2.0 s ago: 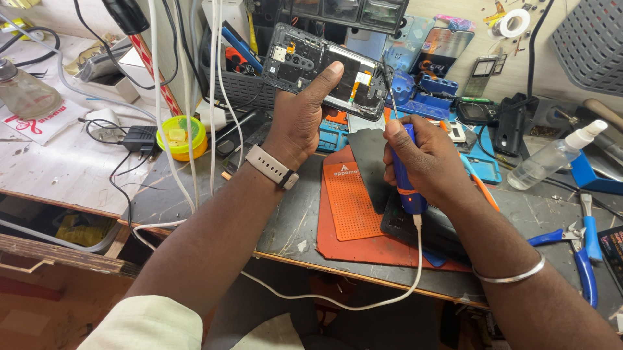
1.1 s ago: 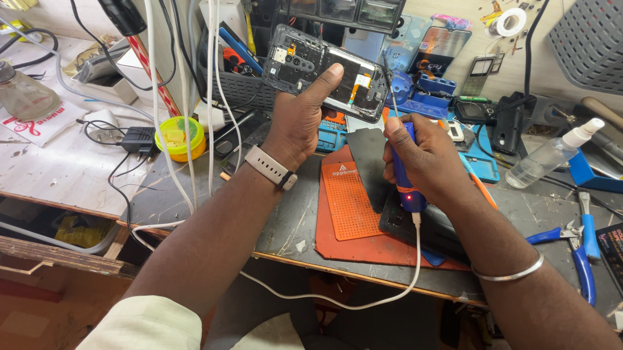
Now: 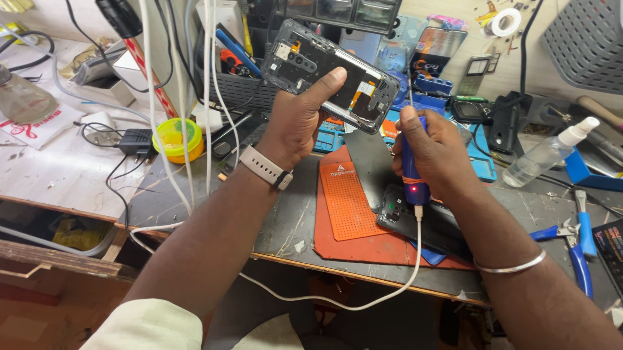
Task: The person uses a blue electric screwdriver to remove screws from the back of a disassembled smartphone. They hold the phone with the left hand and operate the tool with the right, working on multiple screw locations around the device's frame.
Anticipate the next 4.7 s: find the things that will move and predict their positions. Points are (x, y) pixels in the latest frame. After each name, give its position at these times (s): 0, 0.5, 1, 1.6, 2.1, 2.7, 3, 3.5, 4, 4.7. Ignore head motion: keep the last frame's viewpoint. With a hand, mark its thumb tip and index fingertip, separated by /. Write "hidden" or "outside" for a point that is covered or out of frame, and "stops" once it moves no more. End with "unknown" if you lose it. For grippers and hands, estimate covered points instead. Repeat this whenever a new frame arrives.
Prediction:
disassembled smartphone: (331, 76) (315, 73) (307, 83) (314, 89) (324, 96) (336, 102) (339, 105) (347, 118) (349, 120) (351, 125)
blue electric screwdriver with white cable: (414, 159) (402, 171) (400, 178) (403, 179) (404, 178) (403, 175) (406, 173) stops
left hand: (339, 77)/(341, 65) (324, 64)/(320, 54) (292, 39)/(308, 59) (286, 38)/(317, 61) (290, 44)/(325, 67) (298, 50)/(338, 65) (304, 52)/(343, 68) (319, 63)/(356, 87) (322, 66)/(355, 91) (329, 68)/(362, 94)
right hand: (407, 111)/(399, 129) (389, 130)/(378, 146) (370, 147)/(372, 158) (368, 155)/(377, 170) (370, 154)/(379, 169) (370, 150)/(376, 159) (377, 143)/(379, 155) (382, 135)/(383, 147) stops

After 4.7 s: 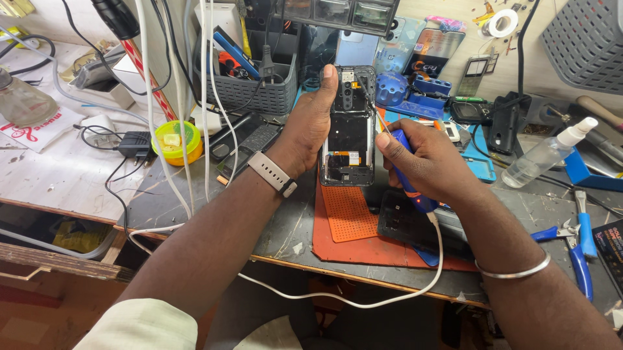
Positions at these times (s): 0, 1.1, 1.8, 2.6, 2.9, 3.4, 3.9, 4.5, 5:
disassembled smartphone: (349, 126) (353, 134) (354, 135) (350, 129) (349, 131) (350, 137) (354, 142) stops
left hand: (328, 69)/(360, 95) (339, 74)/(366, 109) (342, 76)/(368, 109) (336, 68)/(364, 101) (336, 71)/(363, 100) (352, 82)/(369, 114) (373, 115)/(376, 116) (368, 107)/(372, 116) (371, 113)/(374, 116)
right hand: (380, 139)/(383, 151) (388, 128)/(387, 137) (391, 124)/(389, 136) (396, 129)/(392, 140) (394, 129)/(393, 144) (391, 129)/(391, 142) stops

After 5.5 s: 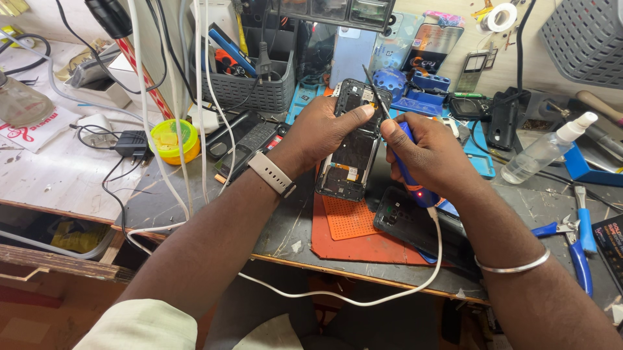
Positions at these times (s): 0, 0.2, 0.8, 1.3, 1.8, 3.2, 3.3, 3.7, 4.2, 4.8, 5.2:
disassembled smartphone: (352, 140) (353, 140) (354, 140) (353, 141) (351, 139) (345, 127) (348, 129) (350, 133) (350, 133) (356, 138) (357, 137)
left hand: (369, 110)/(373, 114) (369, 109)/(374, 114) (369, 110)/(373, 115) (368, 111)/(373, 117) (368, 108)/(372, 115) (344, 86)/(360, 99) (348, 89)/(364, 103) (351, 94)/(369, 107) (355, 94)/(370, 109) stops

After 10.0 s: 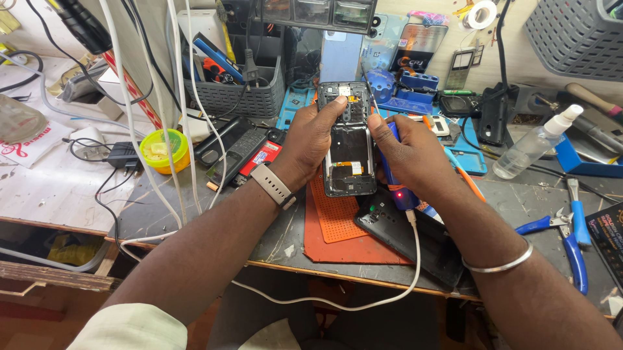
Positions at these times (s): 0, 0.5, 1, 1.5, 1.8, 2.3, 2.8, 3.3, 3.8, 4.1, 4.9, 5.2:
disassembled smartphone: (347, 138) (341, 133) (339, 127) (333, 122) (329, 118) (317, 105) (314, 104) (313, 103) (313, 102) (313, 101) (332, 105) (323, 94)
left hand: (342, 99)/(358, 108) (332, 93)/(351, 105) (326, 86)/(346, 97) (320, 82)/(340, 93) (315, 80)/(334, 89) (297, 67)/(316, 73) (294, 66)/(314, 73) (295, 67)/(314, 73) (295, 67)/(312, 75) (294, 66)/(311, 74) (330, 85)/(334, 79) (339, 91)/(342, 87)
right hand: (371, 118)/(374, 146) (367, 123)/(370, 147) (365, 124)/(366, 147) (362, 127)/(364, 147) (362, 129)/(365, 150) (366, 126)/(372, 150) (356, 138)/(364, 159) (356, 138)/(364, 158) (355, 138)/(364, 158) (355, 137)/(364, 157) (362, 150)/(369, 127) (371, 130)/(375, 124)

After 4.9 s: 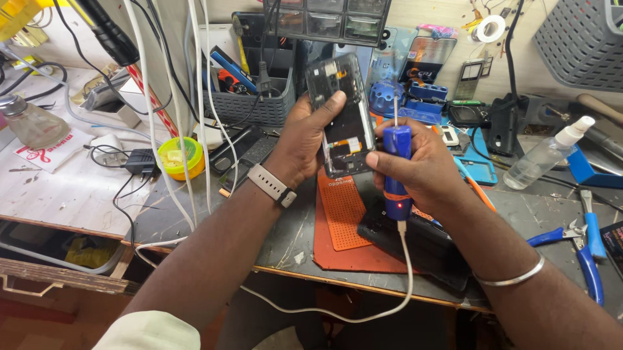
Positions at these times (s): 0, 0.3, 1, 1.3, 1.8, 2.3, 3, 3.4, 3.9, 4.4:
disassembled smartphone: (342, 115) (333, 104) (299, 86) (301, 86) (296, 84) (301, 87) (315, 89) (324, 94) (332, 95) (331, 97)
blue electric screwdriver with white cable: (397, 171) (399, 168) (387, 186) (390, 184) (399, 178) (389, 185) (390, 181) (395, 177) (395, 174) (399, 171)
left hand: (340, 96)/(344, 89) (348, 101)/(351, 97) (313, 79)/(309, 71) (317, 81)/(311, 73) (309, 76)/(302, 68) (317, 82)/(310, 72) (329, 88)/(322, 80) (330, 90)/(324, 81) (334, 92)/(331, 86) (333, 94)/(334, 92)
right hand: (370, 159)/(377, 136) (379, 139)/(383, 133) (362, 146)/(363, 163) (367, 142)/(366, 161) (381, 132)/(374, 151) (366, 142)/(366, 164) (375, 133)/(370, 156) (387, 127)/(376, 149) (392, 121)/(380, 147) (401, 116)/(384, 140)

